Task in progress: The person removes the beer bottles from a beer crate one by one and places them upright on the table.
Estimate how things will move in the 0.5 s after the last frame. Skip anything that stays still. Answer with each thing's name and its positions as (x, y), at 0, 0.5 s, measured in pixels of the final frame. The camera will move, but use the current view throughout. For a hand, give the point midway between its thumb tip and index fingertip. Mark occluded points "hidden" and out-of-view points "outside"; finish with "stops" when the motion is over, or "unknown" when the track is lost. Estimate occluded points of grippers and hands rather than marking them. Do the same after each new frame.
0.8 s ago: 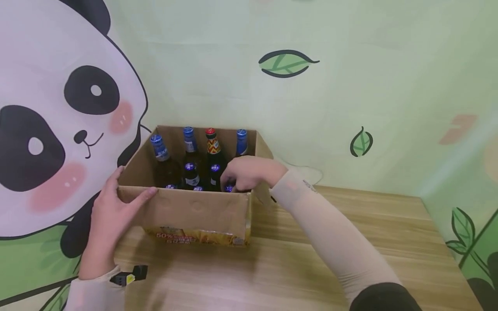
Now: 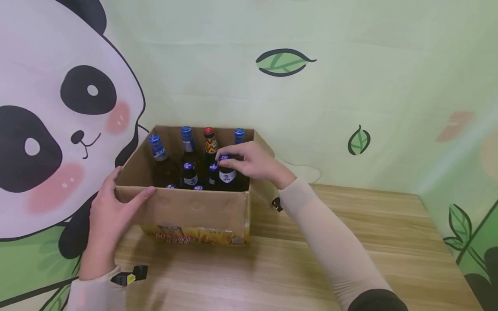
brown 1998 beer bottle with blue cap: (228, 179) (234, 146)
right hand: (218, 160) (232, 90)

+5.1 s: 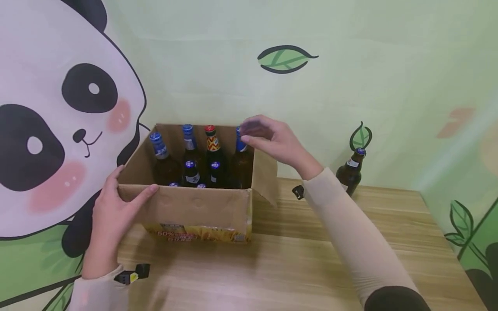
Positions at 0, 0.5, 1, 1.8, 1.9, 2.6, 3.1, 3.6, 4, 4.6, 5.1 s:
brown 1998 beer bottle with blue cap: (202, 186) (202, 186) (202, 187) (206, 184) (206, 183) (209, 178) (212, 174) (219, 167) (254, 135) (340, 219) (357, 217)
right hand: (241, 135) (202, 166) (203, 189) (203, 186) (202, 183) (201, 170) (203, 162) (212, 138) (259, 96) (342, 187) (359, 186)

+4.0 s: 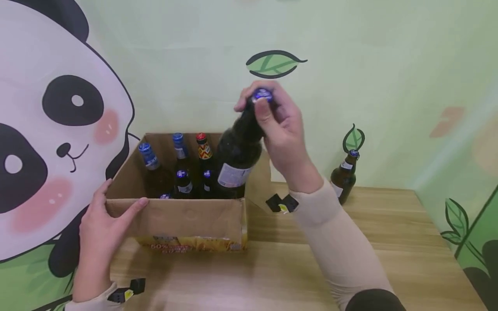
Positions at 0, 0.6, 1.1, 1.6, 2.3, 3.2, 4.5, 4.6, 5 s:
brown 1998 beer bottle with blue cap: (240, 149) (334, 230) (352, 224) (349, 224) (349, 214) (345, 202) (337, 188) stops
right hand: (247, 105) (336, 192) (353, 189) (351, 191) (351, 186) (351, 177) (360, 157) (350, 151) (248, 147)

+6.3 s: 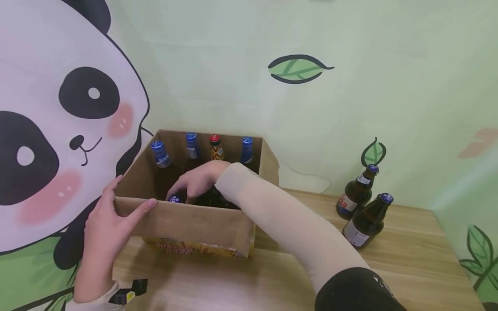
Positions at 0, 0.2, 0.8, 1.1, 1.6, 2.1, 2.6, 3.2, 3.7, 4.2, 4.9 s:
brown 1998 beer bottle with blue cap: (175, 200) (177, 199) (172, 193) (169, 185) (174, 180) (198, 161) (240, 170) (304, 246) (310, 261) (338, 268) (373, 266)
right hand: (178, 203) (178, 203) (171, 192) (163, 172) (161, 149) (187, 109) (233, 112) (296, 186) (305, 223) (336, 230) (374, 229)

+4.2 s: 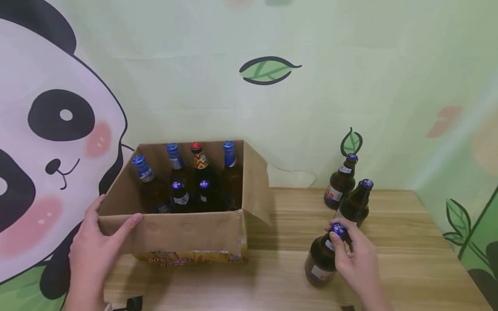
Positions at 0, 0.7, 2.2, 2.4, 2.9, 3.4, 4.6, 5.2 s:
brown 1998 beer bottle with blue cap: (323, 257) (355, 252) (364, 241) (363, 240) (364, 238) stops
right hand: (321, 222) (357, 216) (363, 205) (361, 206) (358, 210) (366, 202) (212, 172) (199, 188)

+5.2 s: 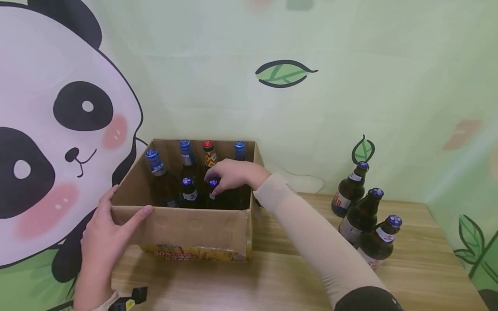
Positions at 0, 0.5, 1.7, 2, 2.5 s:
brown 1998 beer bottle with blue cap: (215, 196) (215, 199) (212, 188) (216, 184) (231, 159)
right hand: (208, 185) (212, 195) (202, 176) (206, 163) (229, 113)

